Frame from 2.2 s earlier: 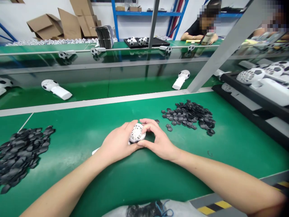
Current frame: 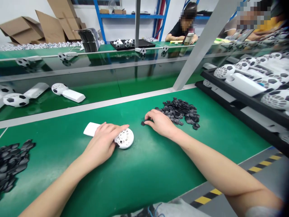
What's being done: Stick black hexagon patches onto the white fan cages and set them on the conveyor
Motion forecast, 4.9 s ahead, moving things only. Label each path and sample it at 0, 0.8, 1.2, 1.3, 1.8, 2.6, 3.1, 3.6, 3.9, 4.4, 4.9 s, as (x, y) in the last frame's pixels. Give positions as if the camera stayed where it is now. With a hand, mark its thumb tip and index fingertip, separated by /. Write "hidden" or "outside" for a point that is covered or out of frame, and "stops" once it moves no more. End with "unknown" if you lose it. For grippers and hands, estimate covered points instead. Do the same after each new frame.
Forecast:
black hexagon patch: (147, 119) (136, 132) (128, 142) (126, 144) stops
left hand: (111, 140)/(128, 127) (131, 150)/(128, 125) (132, 145)/(127, 127) (131, 145)/(127, 127) (131, 144)/(128, 129) (132, 147)/(125, 121) (135, 149)/(125, 123) (128, 145)/(127, 126) stops
right hand: (146, 122)/(146, 122) (133, 145)/(126, 146) (129, 144)/(126, 139) (128, 144)/(125, 131) (127, 144)/(124, 130) (133, 144)/(128, 144) (128, 145)/(129, 143) (125, 146)/(125, 125) (126, 147)/(124, 127) stops

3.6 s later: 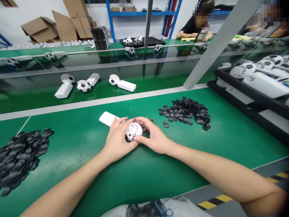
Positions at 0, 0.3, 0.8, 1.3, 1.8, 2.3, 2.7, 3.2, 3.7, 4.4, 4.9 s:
white soccer-ball handheld fan: (126, 128) (127, 128) (127, 128) (126, 128) (125, 127) (126, 129) (126, 128) (127, 128) (126, 127) (130, 123) (133, 124)
left hand: (137, 139)/(135, 122) (140, 141)/(134, 121) (138, 142)/(136, 122) (138, 141)/(136, 121) (138, 141)/(135, 120) (136, 143)/(135, 121) (141, 144)/(135, 120) (137, 140)/(136, 122) (137, 140)/(137, 124) (135, 140)/(137, 124) (141, 144)/(140, 126)
right hand: (134, 140)/(134, 120) (135, 141)/(133, 122) (135, 139)/(133, 123) (135, 139)/(133, 124) (137, 138)/(131, 136) (143, 134)/(136, 137) (138, 140)/(138, 141) (136, 139)/(133, 123) (134, 139)/(133, 124) (153, 119)/(148, 118) (139, 139)/(139, 140)

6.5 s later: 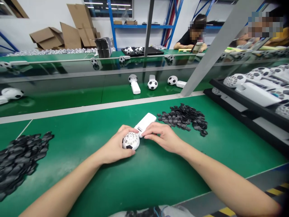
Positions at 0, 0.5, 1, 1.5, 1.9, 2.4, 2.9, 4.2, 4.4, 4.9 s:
white soccer-ball handheld fan: (138, 133) (140, 133) (141, 133) (136, 129) (108, 93) (116, 87) (143, 85) stops
white soccer-ball handheld fan: (8, 95) (8, 95) (8, 95) (8, 95) (8, 95) (8, 95) (33, 90) (66, 85) (86, 89) (137, 131)
black hexagon patch: (142, 136) (138, 144) (139, 143) (135, 137) hidden hidden hidden hidden hidden hidden
left hand: (133, 151)/(139, 134) (138, 145)/(140, 135) (139, 146)/(140, 136) (133, 150)/(135, 128) (114, 87)/(106, 81) (128, 101)/(133, 94) (59, 93)/(53, 89) (78, 87)/(68, 83) (105, 99)/(99, 94) (145, 140)/(138, 117)
right hand: (145, 136)/(142, 137) (139, 143)/(140, 144) (138, 143)/(143, 140) (140, 133)/(143, 131) (142, 138)/(143, 142) unknown

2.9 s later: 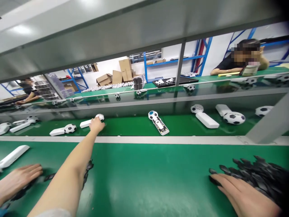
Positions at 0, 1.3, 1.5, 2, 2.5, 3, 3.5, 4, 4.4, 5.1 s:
white soccer-ball handheld fan: (93, 121) (114, 121) (136, 138) (198, 213) outside outside (196, 213) (191, 208) (192, 208) (196, 208)
black hexagon patch: hidden hidden hidden (211, 191) (197, 214) (195, 213) (178, 200) (175, 199) (176, 200) hidden
black hexagon patch: hidden hidden hidden hidden hidden hidden (217, 175) (205, 204) (195, 209) (191, 208)
left hand: (105, 121)/(102, 117) (120, 118)/(113, 115) (143, 136)/(137, 128) outside/(182, 166) outside/(189, 179) outside/(187, 178) (167, 189)/(186, 176) outside/(183, 174) outside/(185, 179) outside/(185, 181)
right hand: (223, 190)/(210, 176) (213, 182)/(200, 173) (215, 186)/(198, 179) (216, 197)/(212, 192) (201, 215)/(198, 202) (202, 193)/(195, 176) (219, 179)/(215, 176) (210, 202)/(205, 202) (198, 212)/(200, 206) (210, 179)/(209, 172)

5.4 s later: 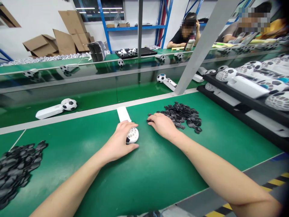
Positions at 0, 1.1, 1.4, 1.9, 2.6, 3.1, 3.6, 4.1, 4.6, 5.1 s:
white soccer-ball handheld fan: (128, 125) (130, 128) (130, 128) (129, 128) (128, 126) (133, 129) (136, 134) (133, 137) (123, 133) (76, 92)
black hexagon patch: (149, 121) (140, 133) (140, 133) (136, 141) (131, 139) hidden hidden hidden hidden hidden
black hexagon patch: hidden hidden hidden hidden (142, 139) (144, 143) (139, 145) (133, 146) (116, 138) hidden
left hand: (134, 144)/(138, 126) (132, 146)/(140, 129) (133, 145)/(141, 129) (140, 146)/(139, 127) (133, 141)/(135, 122) (126, 147)/(132, 131) (128, 152)/(139, 132) (134, 150)/(138, 128) (118, 142)/(121, 123) (87, 96)/(83, 94)
right hand: (149, 123)/(148, 122) (142, 133)/(140, 133) (143, 133)/(138, 133) (138, 140)/(139, 142) (138, 136)/(141, 135) (145, 144)/(144, 144) (138, 147)/(135, 150) (132, 147)/(136, 144) (142, 125)/(143, 121) (149, 124)/(148, 119)

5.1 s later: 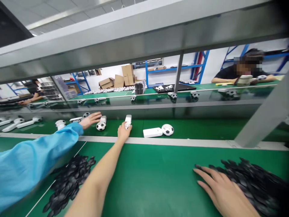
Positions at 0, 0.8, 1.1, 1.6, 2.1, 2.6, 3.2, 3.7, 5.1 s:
white soccer-ball handheld fan: (128, 122) (136, 124) stops
white soccer-ball handheld fan: (79, 118) (79, 118) (79, 118) (102, 118) (124, 140) (177, 191) (183, 190) (184, 191) (177, 186)
black hexagon patch: hidden hidden hidden hidden hidden hidden (188, 202) (186, 200) (172, 191)
left hand: (130, 124)/(128, 121) (131, 129)/(124, 123) (106, 124)/(100, 121) (97, 123)/(90, 124) unknown
right hand: (198, 181)/(195, 171) (200, 179)/(198, 167) (198, 178)/(194, 167) (199, 170)/(196, 166) (200, 173)/(196, 169) (198, 179)/(195, 181) (190, 204)/(191, 205) (190, 204)/(186, 179) (200, 179)/(196, 177)

